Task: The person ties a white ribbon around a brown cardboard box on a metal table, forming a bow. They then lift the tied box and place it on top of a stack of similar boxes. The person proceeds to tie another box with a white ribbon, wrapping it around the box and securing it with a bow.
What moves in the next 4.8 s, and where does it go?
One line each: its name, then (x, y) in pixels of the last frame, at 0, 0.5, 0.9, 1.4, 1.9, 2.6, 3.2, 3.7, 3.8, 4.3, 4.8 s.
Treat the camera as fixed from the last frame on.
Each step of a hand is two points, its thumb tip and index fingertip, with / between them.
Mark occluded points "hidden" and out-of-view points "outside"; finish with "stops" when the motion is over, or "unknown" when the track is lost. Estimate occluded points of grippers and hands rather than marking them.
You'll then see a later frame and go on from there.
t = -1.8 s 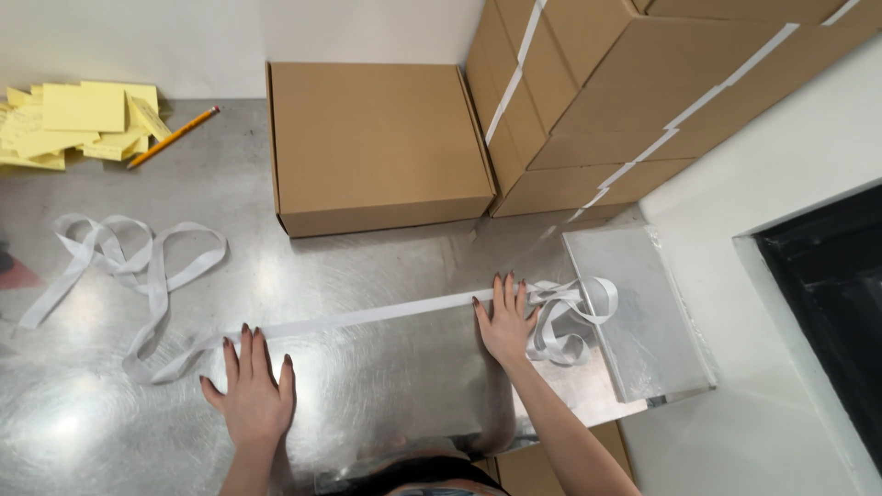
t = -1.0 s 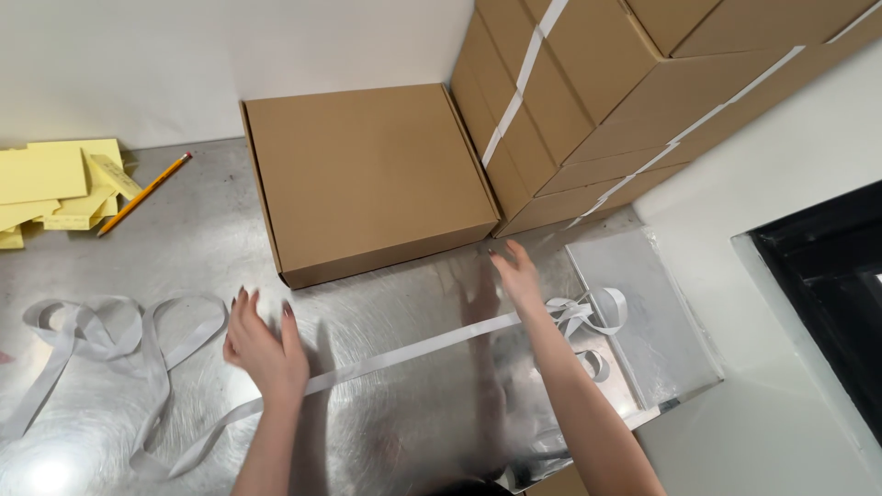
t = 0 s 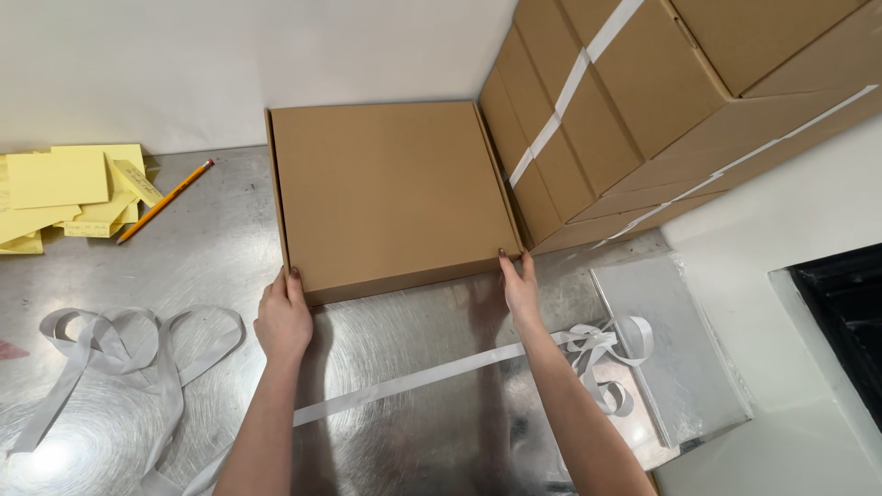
brown cardboard box: (393, 197) (385, 227) (389, 234) (403, 274) (413, 404) (412, 482) (400, 469) stops
white ribbon: (400, 383) (400, 383) (400, 383) (400, 383) (400, 383) (400, 383) (400, 383) (177, 441) (169, 457) (198, 485) (246, 493)
left hand: (293, 270)/(285, 270) (272, 314)/(270, 314) (294, 279)/(279, 281) (290, 356)/(272, 336) outside outside outside/(190, 494) outside outside outside outside
right hand: (502, 247)/(526, 249) (501, 283)/(510, 284) (498, 253)/(502, 254) (533, 288)/(531, 270) (564, 401)/(555, 372) (566, 473)/(557, 430) (355, 484)/(356, 430) outside/(267, 480) outside outside (233, 479)/outside

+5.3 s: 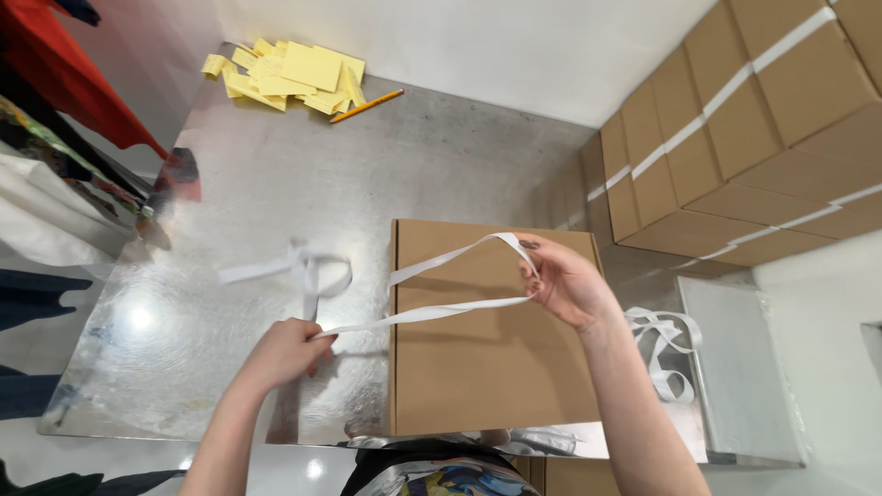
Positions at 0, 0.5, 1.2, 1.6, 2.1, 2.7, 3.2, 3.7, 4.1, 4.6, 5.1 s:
white ribbon: (455, 306) (497, 298) (565, 344) (582, 311) (555, 287) (557, 294) (590, 300) (621, 271) (605, 276) (604, 276) (649, 293)
left hand: (332, 347)/(330, 364) (318, 339)/(314, 363) (571, 314)/(579, 271) (442, 299)/(432, 281) (462, 302)/(454, 298) (520, 304)/(511, 311) (579, 314)/(573, 328) (607, 293)/(607, 309) (601, 271)/(600, 286) (586, 256)/(588, 268) (595, 243)/(598, 257)
right hand: (533, 247)/(512, 236) (623, 251)/(608, 243) (612, 318)/(613, 349) (880, 232)/(853, 257) (694, 297)/(731, 283) (605, 306)/(607, 301) (650, 288)/(652, 280) (694, 285)/(686, 285) (612, 304)/(610, 318) (654, 319)/(650, 314) (759, 297)/(751, 301)

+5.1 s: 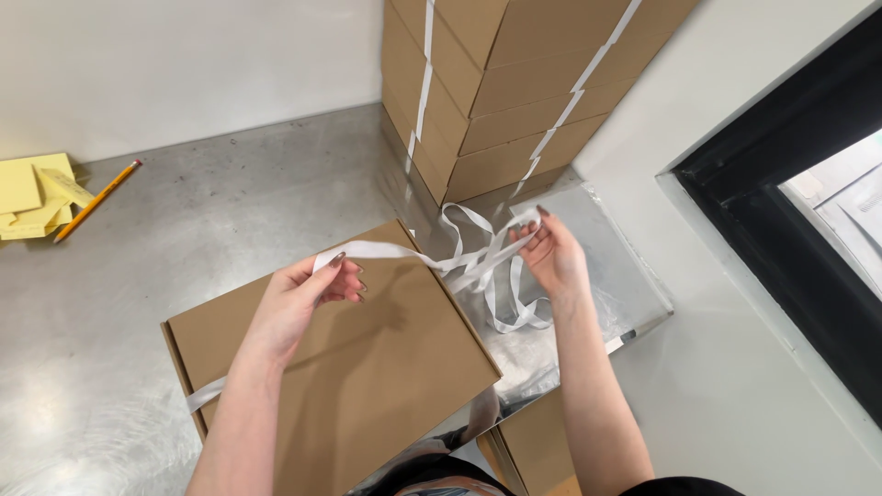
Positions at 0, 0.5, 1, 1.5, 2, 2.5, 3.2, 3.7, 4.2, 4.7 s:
white ribbon: (448, 262) (450, 273) (442, 288) (409, 302) (297, 299) (212, 291) (282, 299) (279, 305) (267, 289) (246, 327)
left hand: (341, 260)/(358, 269) (310, 262)/(323, 269) (194, 255)/(219, 259) (82, 248)/(119, 260) (84, 191)/(125, 199) (237, 205)/(253, 223) (244, 263)/(263, 305) (279, 322)/(299, 313) (213, 312)/(216, 318) (26, 402)/(30, 418)
right hand: (545, 211)/(539, 219) (577, 154)/(577, 162) (549, 109)/(556, 128) (443, 120)/(455, 126) (304, 227)/(271, 203) (204, 306)/(190, 254) (250, 245)/(255, 280) (247, 248)/(259, 294) (284, 228)/(282, 263) (305, 234)/(305, 256)

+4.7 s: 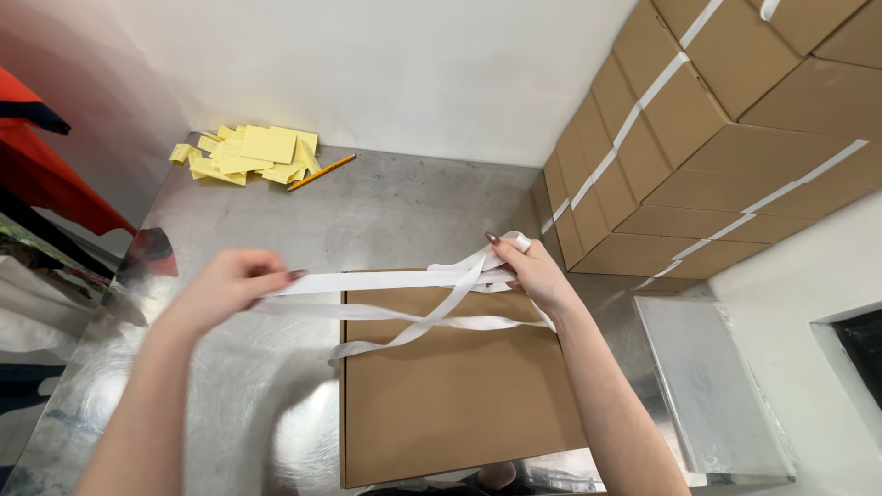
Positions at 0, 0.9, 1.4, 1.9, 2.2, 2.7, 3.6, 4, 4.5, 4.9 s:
white ribbon: (427, 292) (453, 291) (475, 297) (468, 286) (466, 288) (462, 299) (457, 313) (458, 317) (460, 333) (486, 361)
left hand: (290, 278)/(285, 291) (444, 290)/(453, 284) (471, 298)/(474, 315) (463, 290)/(459, 305) (460, 301)/(454, 312) (456, 309)/(441, 331) (453, 310)/(449, 327) (448, 317)/(448, 338) (452, 326)/(440, 340) (450, 338)/(441, 345)
right hand: (490, 243)/(482, 259) (484, 251)/(478, 259) (506, 247)/(506, 273) (522, 216)/(515, 234) (524, 174)/(530, 190) (519, 102)/(513, 97) (457, 349)/(448, 330) (455, 345)/(464, 310) (466, 350)/(464, 348) (515, 379)/(532, 402)

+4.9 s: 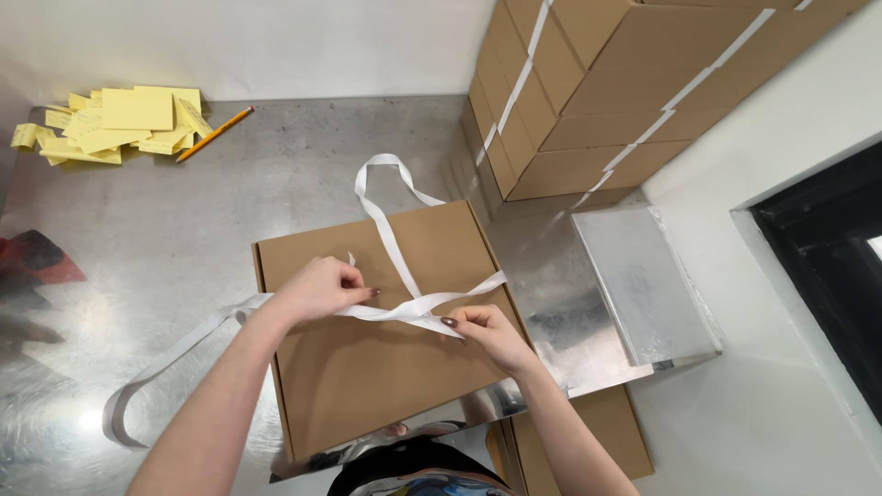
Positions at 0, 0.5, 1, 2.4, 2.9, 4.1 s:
white ribbon: (411, 311) (391, 328) (365, 323) (380, 302) stops
left hand: (370, 295)/(364, 304) (341, 299)/(331, 300) (295, 282)/(286, 285) (383, 217)/(380, 218) (383, 216)/(380, 218) (362, 220)/(374, 219)
right hand: (442, 324)/(462, 343) (495, 372)/(499, 383) (517, 415)/(517, 425) (531, 446)/(552, 445) (418, 350)/(437, 343) (506, 435)/(504, 433)

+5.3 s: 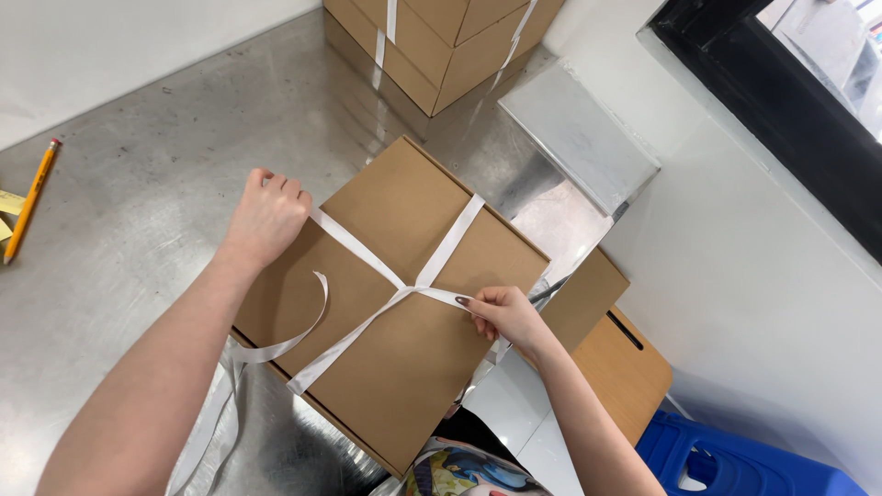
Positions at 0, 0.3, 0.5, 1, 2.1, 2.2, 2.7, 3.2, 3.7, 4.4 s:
left hand: (294, 199)/(291, 208) (291, 195)/(290, 206) (287, 192)/(288, 202) (284, 199)/(287, 208) (255, 237)/(255, 235) (244, 250)/(244, 247) (174, 319)/(182, 337) (218, 412)/(217, 418) (55, 177)/(73, 196) (273, 220)/(251, 232)
right hand: (467, 305)/(471, 318) (464, 318)/(471, 332) (459, 324)/(466, 337) (453, 324)/(461, 340) (486, 341)/(488, 354) (486, 341)/(487, 355) (492, 337)/(497, 359) (487, 334)/(492, 359) (487, 337)/(493, 358) (478, 338)/(479, 351)

